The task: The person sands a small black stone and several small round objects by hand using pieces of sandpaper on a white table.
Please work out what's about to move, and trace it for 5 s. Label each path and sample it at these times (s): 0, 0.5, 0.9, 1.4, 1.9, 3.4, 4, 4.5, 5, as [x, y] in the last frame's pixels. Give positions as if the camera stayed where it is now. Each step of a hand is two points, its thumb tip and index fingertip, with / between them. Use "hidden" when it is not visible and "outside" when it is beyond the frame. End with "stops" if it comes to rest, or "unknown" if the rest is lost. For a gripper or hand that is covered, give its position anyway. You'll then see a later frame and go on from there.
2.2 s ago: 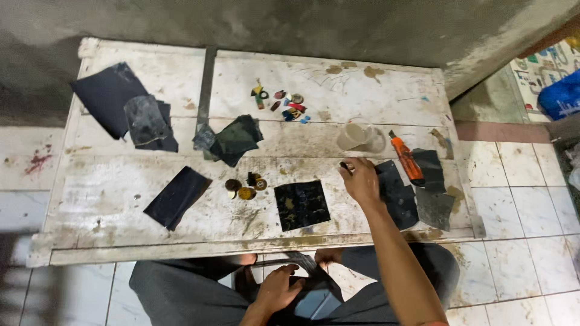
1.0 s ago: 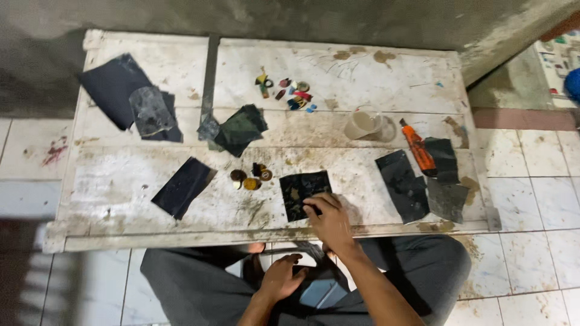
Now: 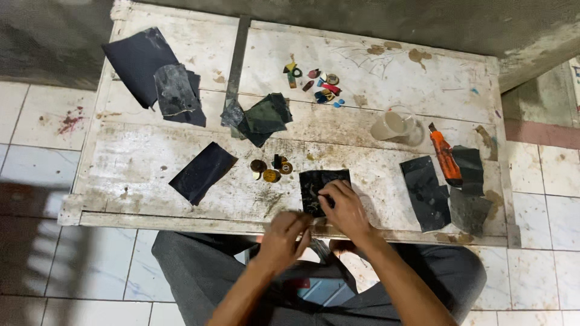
left hand: [309, 229]/[312, 219] [315, 215]/[307, 191] [316, 216]/[310, 185] [318, 220]/[309, 187] [319, 219]/[315, 188] [340, 212]/[339, 178] stops
right hand: [320, 197]/[322, 194] [304, 177]/[305, 179] [333, 176]/[332, 178] [324, 177]/[325, 177] [314, 173]/[316, 178] [361, 190]/[353, 189] [349, 170]/[349, 176] [345, 178]/[346, 180] [346, 189]/[346, 189]

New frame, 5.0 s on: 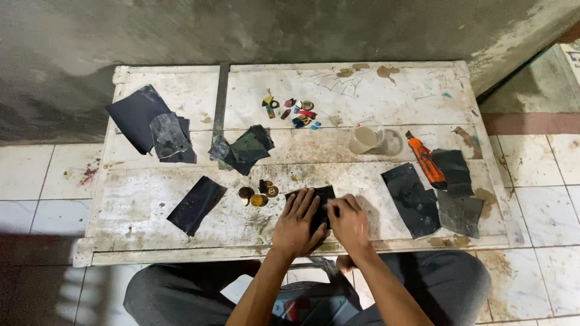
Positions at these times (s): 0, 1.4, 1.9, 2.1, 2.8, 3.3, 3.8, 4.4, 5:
square wet black sandpaper: [314, 208] [316, 209] [314, 209] [314, 210] [346, 233] [340, 248] [311, 213] stops
left hand: [325, 226]/[319, 198] [325, 225]/[319, 197] [328, 206]/[330, 187] [327, 202]/[329, 198] [326, 223]/[318, 200] [311, 235]/[307, 217] [304, 221]/[301, 203] [320, 232]/[315, 210] [321, 232]/[315, 208]
right hand: [330, 205]/[330, 205] [339, 182]/[338, 183] [371, 217]/[362, 207] [364, 224]/[358, 212] [380, 235]/[374, 256] [375, 248]/[384, 269] [354, 224]/[348, 210] [332, 214]/[329, 208] [332, 204]/[329, 202]

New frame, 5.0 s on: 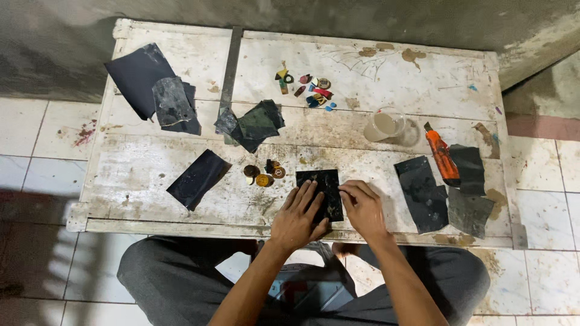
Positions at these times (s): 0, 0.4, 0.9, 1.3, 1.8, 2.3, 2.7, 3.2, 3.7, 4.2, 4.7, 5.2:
left hand: [328, 219]/[324, 194] [328, 219]/[323, 193] [328, 220]/[328, 190] [327, 219]/[327, 190] [330, 211]/[329, 181] stops
right hand: [342, 191]/[338, 189] [336, 196]/[336, 194] [338, 196]/[338, 198] [338, 184]/[336, 187] [338, 177]/[338, 187] [337, 182]/[341, 190] [333, 179]/[334, 180] [335, 183]/[338, 188] [334, 192]/[335, 196] [337, 187]/[342, 196] [335, 187]/[338, 193] [335, 178]/[339, 186]

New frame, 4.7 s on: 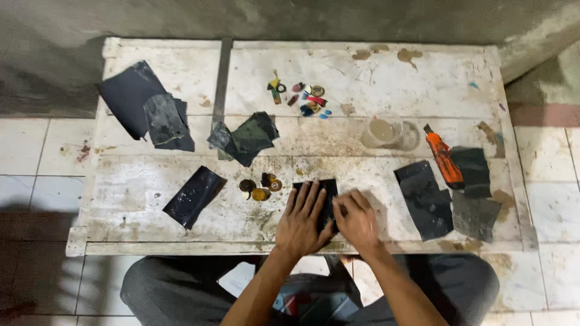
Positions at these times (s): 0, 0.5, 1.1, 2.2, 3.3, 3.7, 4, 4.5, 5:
right hand: [331, 199]/[335, 205] [331, 190]/[336, 198] [332, 188]/[333, 194] [333, 201]/[337, 210] [332, 187]/[334, 191] [333, 191]/[339, 202] [332, 202]/[334, 207] [331, 188]/[335, 198] [331, 183]/[334, 188]

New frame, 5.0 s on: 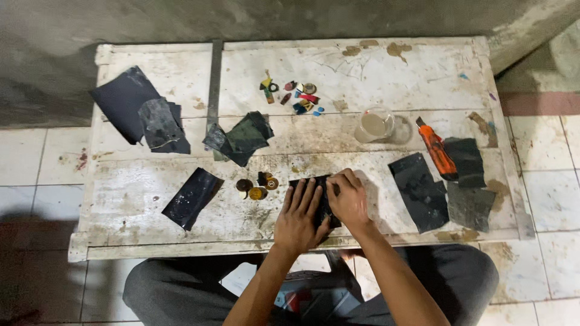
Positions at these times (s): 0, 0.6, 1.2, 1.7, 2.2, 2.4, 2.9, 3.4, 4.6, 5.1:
small black stone: hidden hidden [335, 176] [335, 185] [335, 188] [334, 188] hidden hidden hidden hidden
right hand: [326, 179]/[329, 184] [328, 192]/[333, 201] [340, 180]/[339, 177] [338, 189]/[337, 184] [342, 188]/[338, 187] [337, 193]/[336, 190] [330, 187]/[328, 184] [332, 197]/[330, 196] [328, 180]/[327, 181] [329, 180]/[329, 181]

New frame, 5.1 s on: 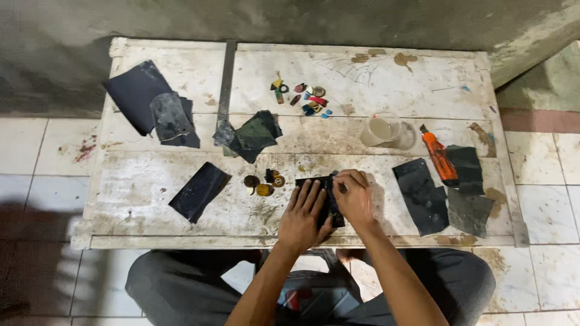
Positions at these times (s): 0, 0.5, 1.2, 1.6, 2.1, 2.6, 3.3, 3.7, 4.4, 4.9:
right hand: [334, 182]/[335, 182] [337, 186]/[335, 186] [334, 198]/[337, 202] [336, 205]/[336, 204] [337, 194]/[337, 196] [333, 192]/[335, 188] [336, 200]/[336, 199] [342, 192]/[338, 198] [333, 185]/[334, 183] [336, 179]/[336, 179]

